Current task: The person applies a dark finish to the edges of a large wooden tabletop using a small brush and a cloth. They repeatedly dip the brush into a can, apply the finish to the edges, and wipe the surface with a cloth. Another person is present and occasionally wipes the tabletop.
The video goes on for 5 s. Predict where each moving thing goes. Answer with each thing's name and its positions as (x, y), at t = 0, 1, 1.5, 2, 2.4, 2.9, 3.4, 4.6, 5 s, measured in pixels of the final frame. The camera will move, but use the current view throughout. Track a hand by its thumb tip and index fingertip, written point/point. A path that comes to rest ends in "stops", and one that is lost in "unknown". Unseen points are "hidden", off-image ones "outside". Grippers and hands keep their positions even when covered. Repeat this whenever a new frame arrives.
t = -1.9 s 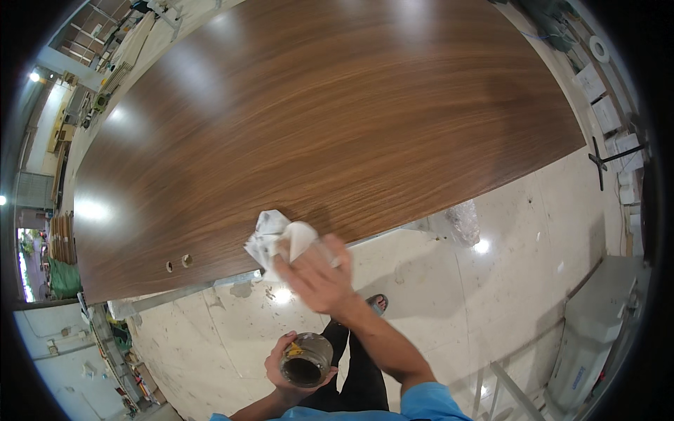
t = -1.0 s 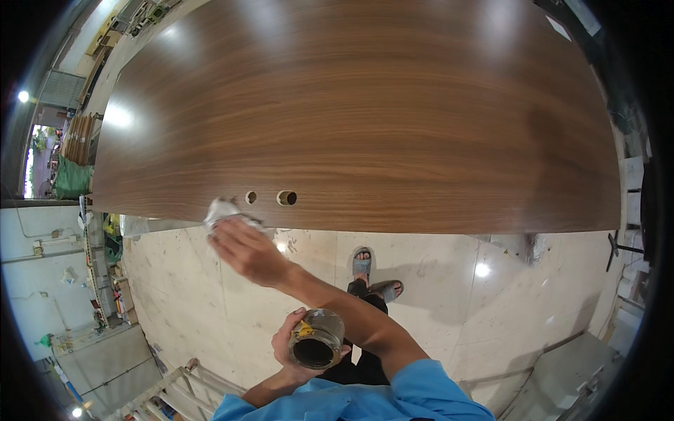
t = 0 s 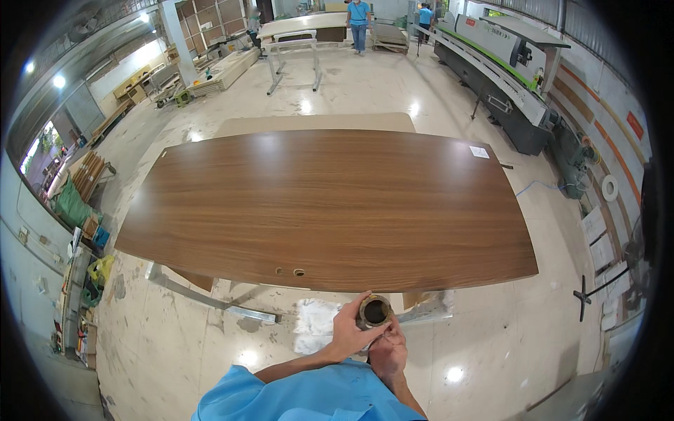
small jar of dark finish: (375, 312) (350, 313) (357, 314) (362, 315) (368, 315) (369, 315) (371, 314) (367, 315) (360, 317)
white cloth: (315, 325) (355, 347) (367, 343) (370, 346) (376, 346) (378, 345) (380, 344) (374, 346) (367, 347)
small swab brush: (391, 321) (450, 304) (450, 296) (451, 297) (442, 297) (448, 292) (455, 294) (446, 294) (449, 295)
left hand: (383, 324)/(367, 293) (364, 329)/(349, 299) (371, 329)/(353, 297) (375, 330)/(358, 297) (380, 330)/(364, 296) (380, 332)/(368, 296) (380, 332)/(370, 295) (379, 332)/(363, 296) (372, 333)/(358, 298)
right hand: (386, 332)/(387, 307) (450, 312)/(452, 309) (448, 302)/(452, 299) (446, 303)/(451, 300) (442, 304)/(448, 300) (454, 300)/(456, 297) (451, 303)/(454, 301) (440, 302)/(441, 303) (441, 300)/(443, 301)

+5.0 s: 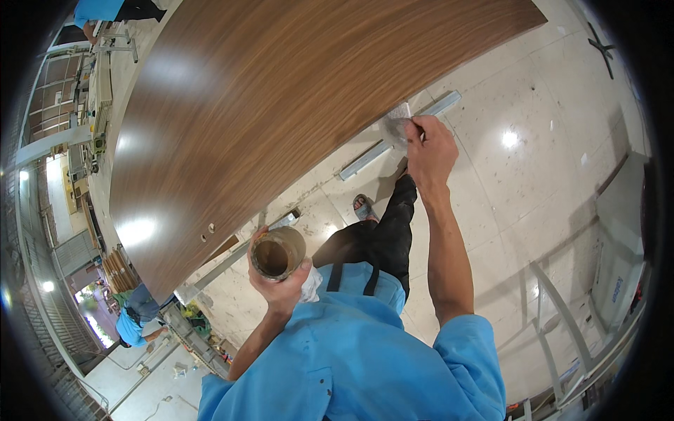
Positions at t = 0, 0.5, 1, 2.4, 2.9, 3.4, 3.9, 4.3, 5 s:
small jar of dark finish: (277, 253) (333, 210) (363, 222) (342, 203) (341, 202) (342, 208) (334, 207) (323, 212) (321, 213)
white cloth: (311, 284) (340, 260) (349, 273) (358, 247) (359, 245) (361, 250) (356, 241) (352, 234) (347, 251)
small swab brush: (409, 113) (375, 217) (374, 235) (429, 100) (430, 102) (411, 114) (401, 121) stops
left hand: (308, 260)/(260, 229) (352, 225)/(312, 187) (376, 231)/(338, 195) (363, 212)/(324, 176) (363, 211)/(323, 176) (365, 217)/(326, 181) (358, 216)/(318, 183) (348, 220)/(307, 188) (347, 220)/(306, 189)
right hand: (401, 128)/(405, 128) (393, 223)/(391, 216) (390, 242)/(387, 239) (431, 112)/(433, 107) (430, 117)/(435, 113) (422, 120)/(427, 118) (408, 129)/(413, 127) (397, 136)/(403, 136) (398, 135)/(409, 137)

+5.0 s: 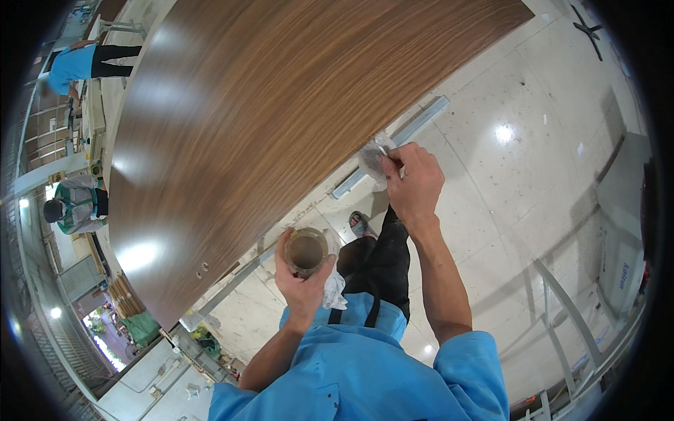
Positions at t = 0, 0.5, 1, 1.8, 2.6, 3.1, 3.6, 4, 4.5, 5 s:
small jar of dark finish: (305, 252) (302, 252) (288, 262) (276, 276) (287, 258) (248, 237) (220, 281) (232, 300) (286, 298) (273, 294)
white cloth: (334, 287) (331, 286) (318, 291) (303, 297) (320, 296) (427, 100) (268, 232) (262, 217) (334, 156) (251, 327)
small swab brush: (381, 149) (340, 187) (311, 200) (307, 208) hidden hidden hidden hidden hidden hidden
left hand: (332, 256)/(289, 229) (327, 259)/(284, 233) (312, 267)/(272, 242) (296, 279)/(262, 260) (315, 267)/(271, 237) (283, 238)/(232, 213) (243, 282)/(204, 262) (250, 305)/(217, 287) (305, 304)/(264, 292) (300, 296)/(250, 292)
right hand: (379, 163)/(390, 165) (353, 184)/(356, 186) (321, 205)/(331, 205) (309, 207)/(318, 206) (315, 291)/(305, 265) (430, 107)/(439, 97) (275, 244)/(276, 227) (279, 220)/(268, 205) (350, 152)/(327, 135) (304, 266)/(289, 237)

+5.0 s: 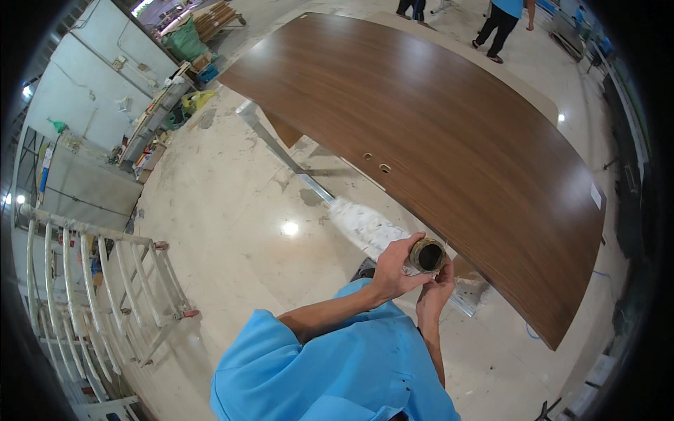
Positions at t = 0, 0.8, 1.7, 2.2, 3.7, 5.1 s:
small jar of dark finish: (427, 256) (455, 289) (466, 320) (473, 316) (476, 317) (490, 318)
white cloth: (365, 228) (466, 273) (475, 297) (478, 294) (477, 332) (491, 330)
small swab brush: hidden (502, 328) (503, 315) (512, 324) (526, 342) (524, 335)
left hand: (429, 276)/(421, 236) (456, 304)/(466, 268) (463, 334)/(474, 302) (470, 331)/(480, 299) (473, 330)/(486, 300) (487, 332)/(499, 301)
right hand: (426, 265)/(439, 249) (497, 334)/(497, 330) (499, 323)/(502, 321) (503, 325)/(507, 325) (520, 347)/(521, 347) (518, 340)/(522, 340)

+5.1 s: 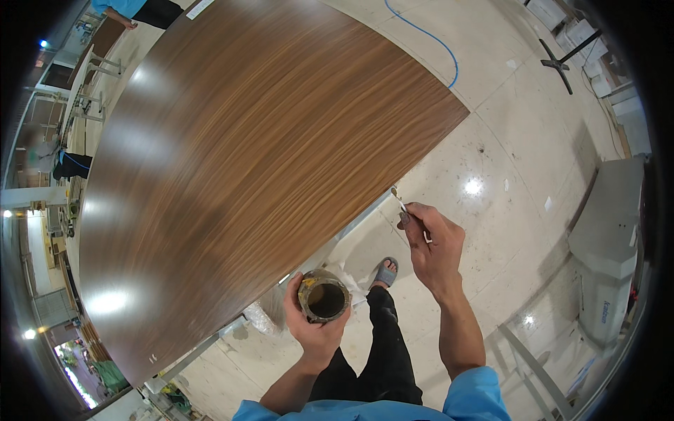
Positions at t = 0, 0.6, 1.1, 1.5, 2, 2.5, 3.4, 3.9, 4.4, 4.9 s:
small jar of dark finish: (322, 297) (333, 294) (342, 289) (348, 286) (348, 287) (350, 291) (331, 306) (322, 315) (308, 331) (298, 347)
white cloth: (353, 289) (359, 295) (374, 290) (380, 287) (381, 289) (358, 267) (352, 295) (349, 309) (334, 322) (322, 342)
small swab brush: (399, 200) (423, 170) (448, 146) (468, 122) (462, 126) (441, 152) (381, 215) (334, 252) (330, 266) (317, 271)
left hand: (351, 299)/(296, 275) (358, 297)/(309, 271) (369, 293)/(321, 265) (374, 290)/(326, 264) (374, 290)/(326, 264) (374, 295)/(326, 268) (354, 309)/(308, 286) (345, 316)/(298, 298) (330, 329)/(283, 316) (317, 346)/(274, 331)
right hand: (405, 217)/(408, 211) (427, 189)/(431, 182) (447, 169)/(450, 164) (469, 142)/(471, 143) (463, 148)/(467, 150) (440, 175)/(439, 173) (386, 219)/(389, 218) (349, 255)/(356, 252) (330, 271)/(342, 269) (317, 283)/(323, 283)

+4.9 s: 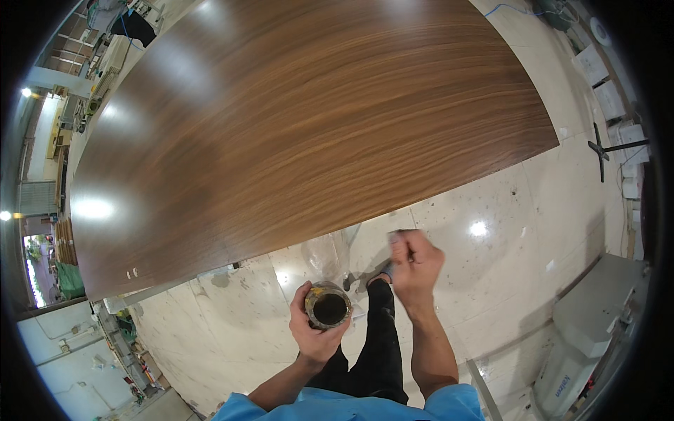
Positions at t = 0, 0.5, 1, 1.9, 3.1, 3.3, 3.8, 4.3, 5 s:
small jar of dark finish: (327, 307) (313, 314) (301, 316) (280, 315) (259, 323) (262, 321) (273, 316) (232, 307) (326, 291)
white cloth: (357, 308) (340, 316) (326, 317) (303, 318) (279, 324) (284, 324) (305, 332) (268, 239) (529, 140)
small swab brush: (392, 227) (335, 240) (326, 247) (285, 262) (345, 241) (356, 237) (301, 308) (283, 214) hidden
left hand: (348, 313)/(306, 283) (334, 320)/(292, 291) (321, 322)/(280, 296) (298, 319)/(259, 299) (276, 323)/(240, 312) (280, 322)/(243, 310) (298, 320)/(248, 292) (263, 313)/(212, 283) (363, 296)/(293, 262)
right hand: (388, 240)/(393, 242) (345, 252)/(355, 253) (330, 255)/(340, 258) (292, 265)/(298, 271) (279, 268)/(282, 272) (354, 251)/(357, 254) (290, 340)/(287, 306) (298, 262)/(293, 235) (529, 164)/(542, 141)

